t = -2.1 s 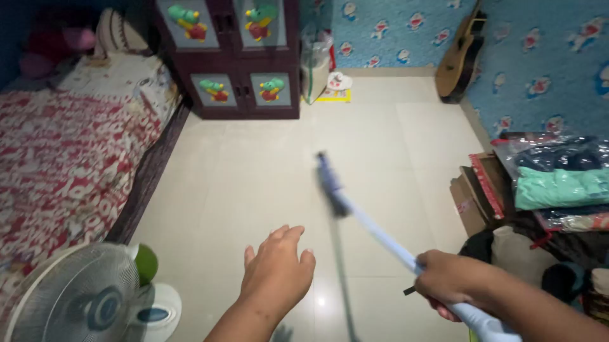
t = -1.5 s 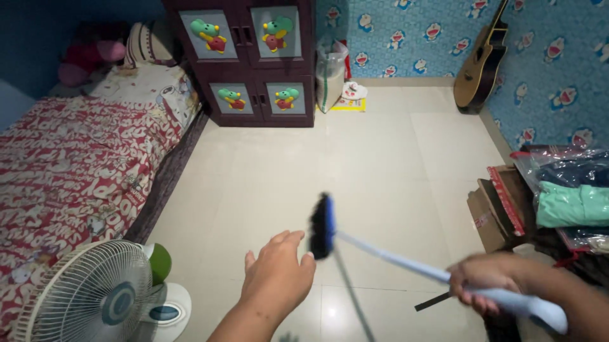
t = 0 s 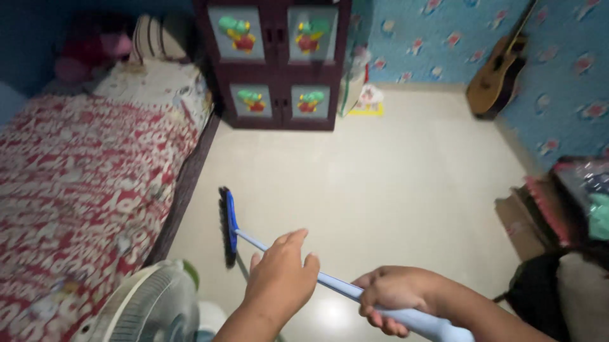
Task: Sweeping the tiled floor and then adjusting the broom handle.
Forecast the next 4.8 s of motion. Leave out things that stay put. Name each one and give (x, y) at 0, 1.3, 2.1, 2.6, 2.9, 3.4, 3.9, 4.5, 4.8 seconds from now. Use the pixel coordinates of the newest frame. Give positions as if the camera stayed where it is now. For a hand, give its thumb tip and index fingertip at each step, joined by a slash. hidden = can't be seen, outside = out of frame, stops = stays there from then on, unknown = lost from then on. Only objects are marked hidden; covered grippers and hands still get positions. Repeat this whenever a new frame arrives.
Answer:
blue broom with black bristles: (324, 279) (355, 242) (316, 229) (334, 185) (304, 202) (376, 172) (326, 191) (308, 156) (267, 174)
left hand: (312, 256)/(300, 229) (248, 255)/(238, 233) (255, 234)/(243, 221) (278, 212)/(265, 197) (291, 202)/(277, 189) (295, 200)/(282, 187) (305, 176)/(292, 164) (247, 162)/(238, 152) (228, 156)/(222, 147)
right hand: (368, 314)/(360, 312) (406, 273)/(406, 280) (376, 241)/(379, 243) (385, 207)/(378, 214) (351, 215)/(348, 216) (413, 201)/(417, 208) (376, 200)/(381, 204) (355, 169)/(350, 169) (311, 186)/(309, 189)

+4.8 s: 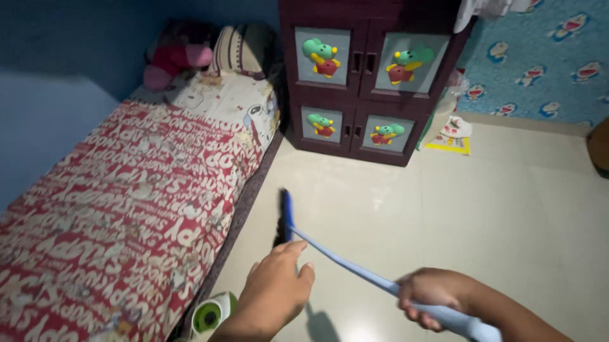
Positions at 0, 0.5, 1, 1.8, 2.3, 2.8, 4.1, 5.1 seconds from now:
blue broom with black bristles: (344, 264) (389, 243) (348, 259) (327, 215) (407, 210) (389, 221) (358, 178) (381, 205)
left hand: (308, 265)/(300, 239) (293, 244)/(289, 226) (289, 238)/(288, 219) (298, 215)/(294, 198) (321, 203)/(313, 191) (353, 199)/(347, 186) (326, 154)/(327, 145) (330, 144)/(333, 137)
right hand: (405, 302)/(399, 300) (439, 301)/(430, 297) (405, 311)/(396, 302) (378, 251)/(372, 247) (450, 253)/(452, 254) (452, 247)/(451, 256) (406, 214)/(401, 210) unknown

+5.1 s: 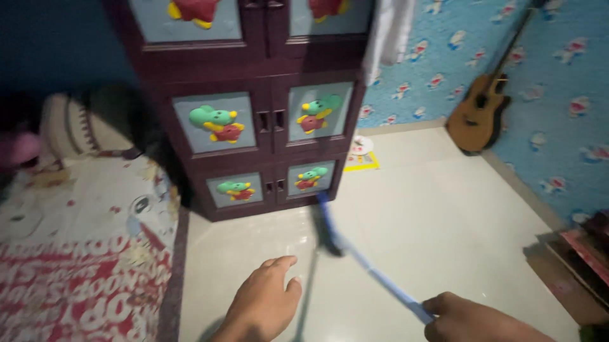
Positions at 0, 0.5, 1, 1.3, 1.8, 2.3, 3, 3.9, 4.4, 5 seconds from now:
blue broom with black bristles: (368, 307) (380, 311) outside outside outside outside outside outside outside outside
left hand: (295, 281)/(290, 259) (334, 294)/(325, 271) (433, 327)/(417, 297) outside/(463, 310) outside/(496, 335) outside outside outside outside outside

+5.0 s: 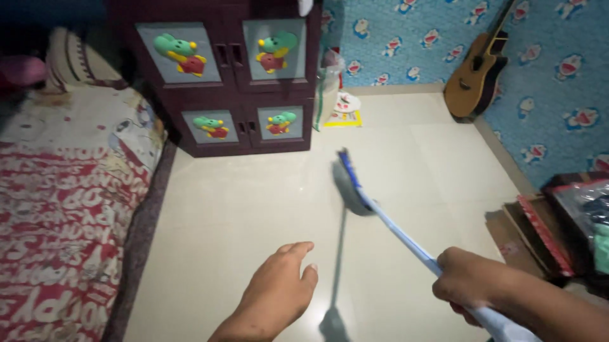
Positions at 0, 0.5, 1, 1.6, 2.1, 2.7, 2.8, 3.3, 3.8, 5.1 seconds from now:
blue broom with black bristles: (402, 236) (355, 279) (406, 243) (384, 299) (373, 280) (340, 328) (350, 319) outside (328, 336) (434, 292)
left hand: (311, 268)/(307, 243) (351, 286)/(339, 263) (343, 302)/(330, 277) (331, 307)/(317, 281) (290, 320)/(281, 286) outside/(208, 332) outside outside outside outside/(355, 316)
right hand: (445, 293)/(449, 299) (436, 323)/(428, 322) (453, 299)/(455, 289) (461, 328)/(455, 325) outside outside outside outside outside outside

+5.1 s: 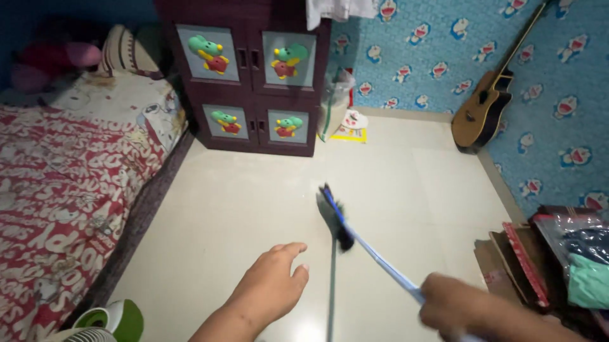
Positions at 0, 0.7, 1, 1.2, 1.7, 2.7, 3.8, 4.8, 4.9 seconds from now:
blue broom with black bristles: (384, 263) (402, 297) (427, 273) (395, 270) (440, 271) (395, 230) (429, 176) (428, 152) (419, 152)
left hand: (301, 269)/(300, 248) (347, 267)/(341, 245) (357, 272)/(351, 251) (369, 273)/(361, 251) (352, 273)/(348, 255) (304, 209)/(306, 197) (365, 164)/(360, 157) (381, 165)/(371, 160) (380, 164)/(370, 159)
right hand: (437, 314)/(437, 314) (486, 335)/(473, 336) (499, 336)/(494, 331) (481, 335)/(474, 339) (507, 309)/(507, 316) (441, 273)/(440, 276) (461, 206)/(464, 211) (460, 175)/(462, 179) (455, 173)/(457, 175)

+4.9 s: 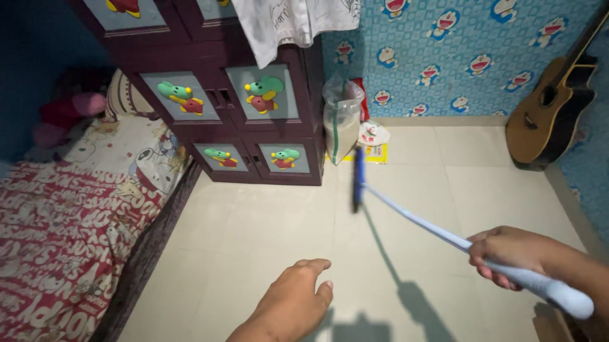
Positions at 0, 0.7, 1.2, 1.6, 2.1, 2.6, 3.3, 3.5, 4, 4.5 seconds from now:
blue broom with black bristles: (421, 222) (460, 235) (425, 280) (487, 276) (371, 326) outside outside outside outside outside
left hand: (326, 287)/(323, 264) (352, 279)/(350, 258) (362, 292)/(360, 267) (351, 307)/(351, 280) (300, 341)/(308, 309) outside outside outside outside outside
right hand: (474, 262)/(479, 265) (494, 292)/(503, 305) outside/(495, 330) outside outside outside outside outside outside outside

